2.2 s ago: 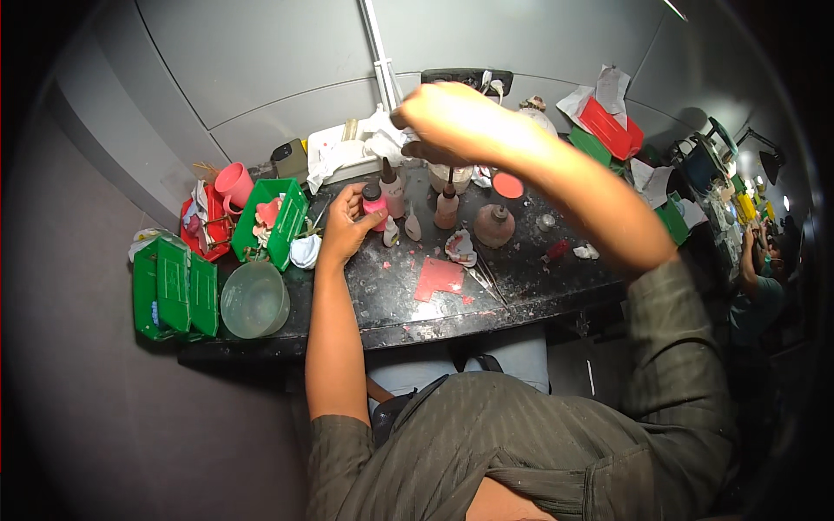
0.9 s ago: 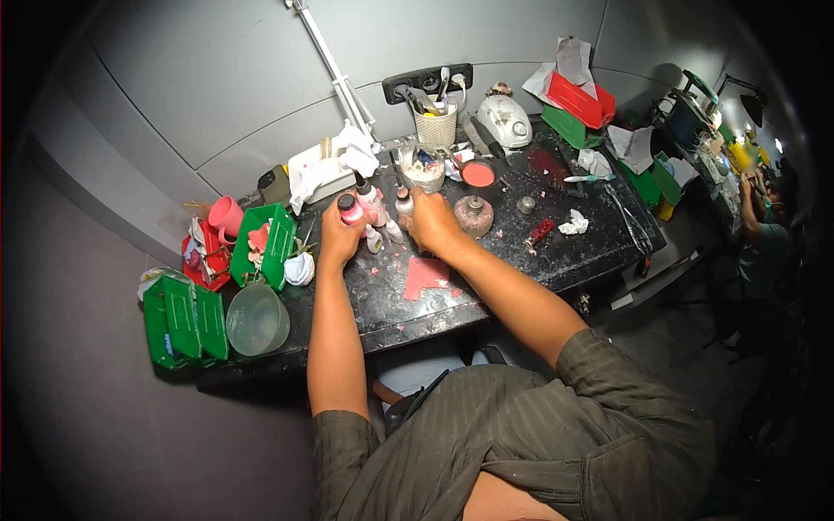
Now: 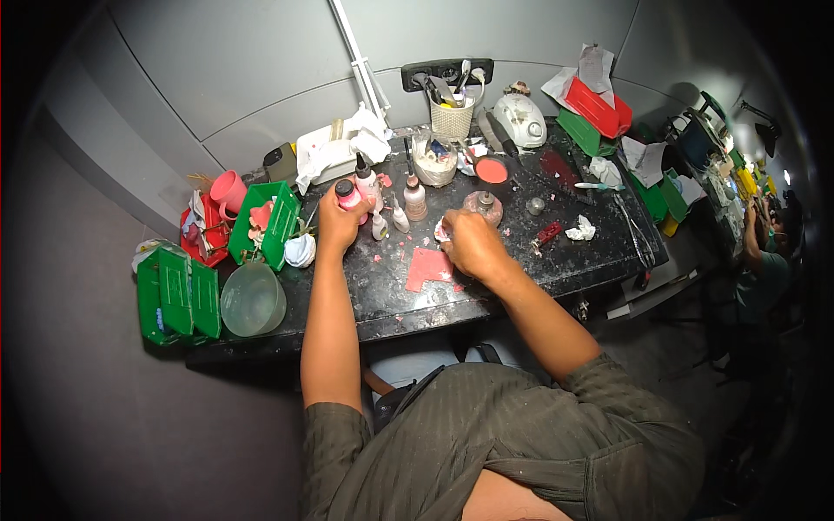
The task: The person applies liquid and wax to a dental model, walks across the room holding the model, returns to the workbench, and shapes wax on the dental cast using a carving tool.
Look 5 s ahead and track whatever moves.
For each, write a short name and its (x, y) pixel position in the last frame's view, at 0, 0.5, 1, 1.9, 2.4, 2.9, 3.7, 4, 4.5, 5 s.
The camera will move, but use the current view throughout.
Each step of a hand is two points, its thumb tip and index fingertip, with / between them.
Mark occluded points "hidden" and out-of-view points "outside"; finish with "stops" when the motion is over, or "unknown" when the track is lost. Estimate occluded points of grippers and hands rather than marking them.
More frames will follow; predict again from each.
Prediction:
bright pink bottle with black cap: (348, 197) (349, 198) (315, 193) (345, 236) (371, 272) (390, 287) hidden hidden hidden hidden
pale powder bottle with black nozzle: (367, 185) (369, 186) (336, 174) (404, 247) (435, 246) (473, 246) hidden hidden hidden hidden
small white glue bottle with long tip: (400, 219) (401, 218) (409, 215) (428, 238) (414, 248) (437, 262) hidden hidden hidden hidden
left hand: (373, 199)/(362, 184) (376, 204)/(365, 187) (347, 183)/(330, 171) (380, 280)/(361, 238) (411, 287)/(383, 259) (448, 311)/(420, 269) unknown
right hand: (444, 242)/(448, 229) (401, 228)/(412, 219) (411, 222)/(419, 212) (439, 252)/(426, 226) (442, 261)/(430, 247) (439, 265)/(437, 250) unknown

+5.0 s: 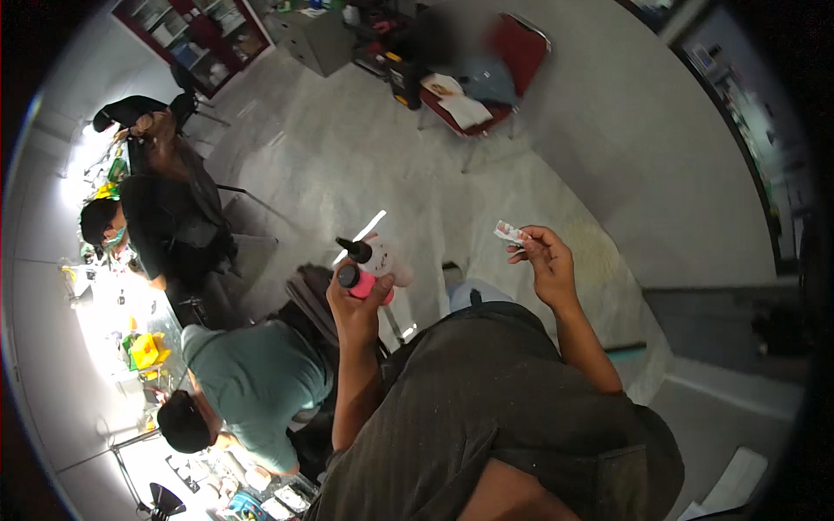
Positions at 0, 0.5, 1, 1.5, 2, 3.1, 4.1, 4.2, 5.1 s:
bright pink bottle with black cap: (361, 283) (262, 160) (203, 91) (159, 98) (124, 129) (96, 248) (110, 248) (110, 247) (114, 242)
pale powder bottle with black nozzle: (374, 259) (263, 134) (204, 74) (156, 86) (119, 121) (90, 238) (93, 228) stops
small white glue bottle with long tip: hidden hidden hidden (161, 89) (124, 123) hidden hidden hidden hidden
white dental cast with pink wax: (509, 233) (294, 98) (252, 40) (174, 62) (133, 92) (93, 157) (88, 176) stops
left hand: (393, 277)/(375, 246) (280, 143)/(269, 143) (216, 78)/(206, 83) (167, 85)/(160, 94) (127, 119)/(124, 128) (97, 241)/(96, 247) (111, 242)/(111, 249) (112, 239)/(111, 246) (107, 245)/(110, 254)
right hand: (529, 242)/(520, 234) (309, 96)/(304, 96) (261, 36)/(259, 39) (178, 55)/(177, 60) (137, 84)/(136, 89) (92, 151)/(93, 153) (88, 169)/(89, 171) stops

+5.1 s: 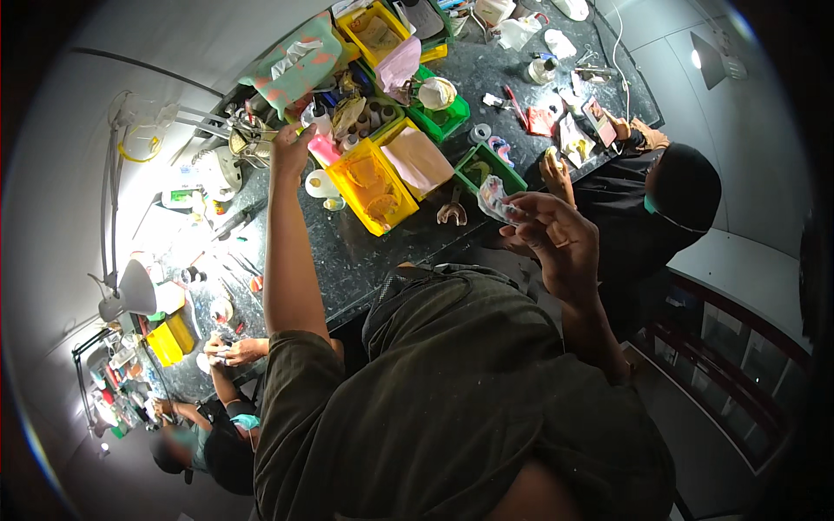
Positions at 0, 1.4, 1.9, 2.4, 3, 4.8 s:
white dental cast with pink wax: (496, 199) (421, 509) outside outside (209, 511) (125, 440)
left hand: (311, 126)/(300, 124) (401, 502)/(401, 500) outside outside (221, 515)/(215, 512) (125, 444)/(123, 437)
right hand: (521, 226)/(515, 202) (432, 510)/(424, 508) outside outside (211, 511)/(207, 510) (144, 432)/(143, 430)

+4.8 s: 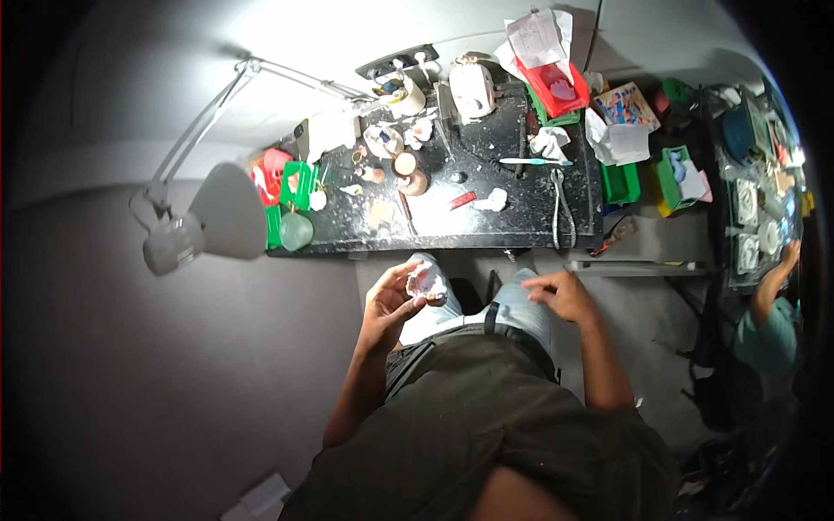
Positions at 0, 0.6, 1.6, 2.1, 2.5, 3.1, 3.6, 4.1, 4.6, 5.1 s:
white dental cast with pink wax: (425, 283) (356, 230) (339, 245) (348, 231) (345, 213) (362, 221) (362, 220) (364, 221) (347, 214) (342, 213)
wax knife with wooden handle: (407, 212) (407, 212) (407, 212) (407, 212) (407, 212) (407, 212) (407, 212) (407, 212) (417, 192) (437, 189)
flat metal carving tool: hidden hidden (397, 218) (397, 218) (397, 218) (397, 218) (397, 218) (397, 218) (405, 209) (419, 210)
left hand: (420, 298)/(418, 266) (341, 229)/(365, 225) (342, 254)/(345, 234) (353, 238)/(353, 219) (346, 219)/(351, 202) (346, 217)/(363, 216) (343, 219)/(364, 216) (346, 218)/(368, 219) (338, 212)/(349, 208) (334, 213)/(344, 207)
right hand: (534, 294)/(527, 286) (405, 283)/(405, 279) (405, 266)/(409, 261) (384, 220)/(383, 209) (427, 221)/(432, 220) (375, 274)/(373, 263) (368, 271)/(361, 264) (367, 275)/(356, 268) (411, 220)/(413, 210) (424, 218)/(425, 211)

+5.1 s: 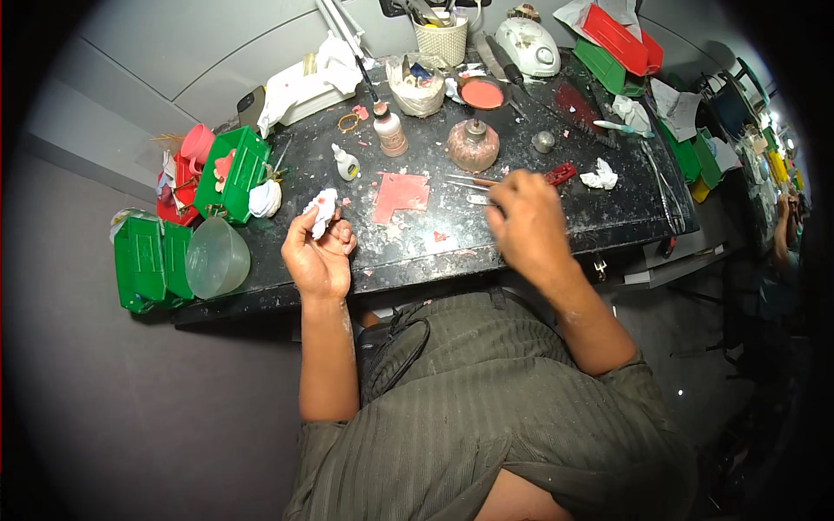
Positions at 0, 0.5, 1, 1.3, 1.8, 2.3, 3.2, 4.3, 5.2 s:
white dental cast with pink wax: (321, 212) (326, 217) (342, 209) (351, 208) (336, 216) (396, 203) (394, 212) (432, 211) (424, 210)
pink wax sheet: (401, 194) (401, 194) (430, 213) (430, 208) (356, 204) stops
wax knife with wooden handle: (480, 182) (509, 193) (509, 193) (509, 193) (509, 193) (528, 181) (554, 185) stops
flat metal carving tool: (478, 199) (523, 206) (523, 206) (523, 206) (523, 206) (520, 189) (536, 188) stops
crumpled white tissue: (599, 176) (599, 176) (599, 176) (599, 176) (599, 176) (599, 176) (599, 176) (586, 164) hidden
left hand: (306, 210)/(326, 200) (316, 214)/(331, 204) (332, 209)/(347, 193) (346, 208)/(356, 190) (333, 216)/(339, 193) (421, 222)/(399, 177) (413, 226)/(393, 188) (429, 223)/(426, 191) (421, 214)/(412, 189)
right hand: (492, 210)/(494, 197) (420, 207)/(422, 190) (450, 224)/(452, 207) (447, 218)/(451, 211) (432, 234)/(430, 195) (553, 200)/(553, 197) (508, 199)/(526, 195) (598, 162)/(603, 154) (506, 86)/(507, 84)

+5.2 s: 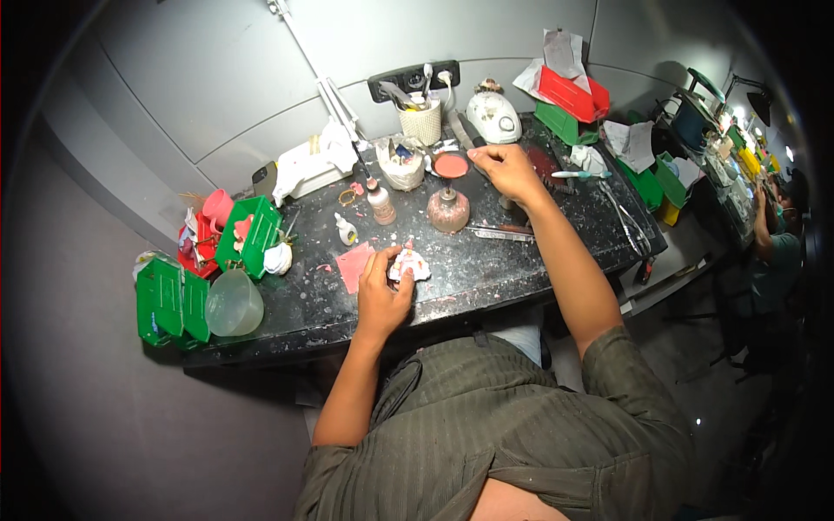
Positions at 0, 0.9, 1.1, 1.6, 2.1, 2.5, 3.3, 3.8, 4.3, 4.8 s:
pink wax sheet: (353, 266) (353, 266) (353, 266) (359, 264) (350, 265) (348, 267) (498, 241) (503, 241) (490, 245) (482, 246)
left hand: (407, 270)/(399, 250) (408, 270)/(399, 249) (412, 267)/(401, 245) (369, 276)/(341, 246) (358, 284)/(342, 257) (354, 280)/(330, 246) (491, 243)/(488, 241) (495, 242)/(494, 225) (476, 240)/(477, 229) (471, 237)/(470, 227)
right hand: (471, 156)/(473, 154) (490, 165)/(497, 179) (521, 174)/(524, 188) (554, 202)/(554, 205) (540, 216)/(540, 215) (507, 239)/(509, 235) (513, 236)/(510, 225) (516, 243)/(512, 225) (493, 254)/(494, 221) (496, 246)/(498, 230)

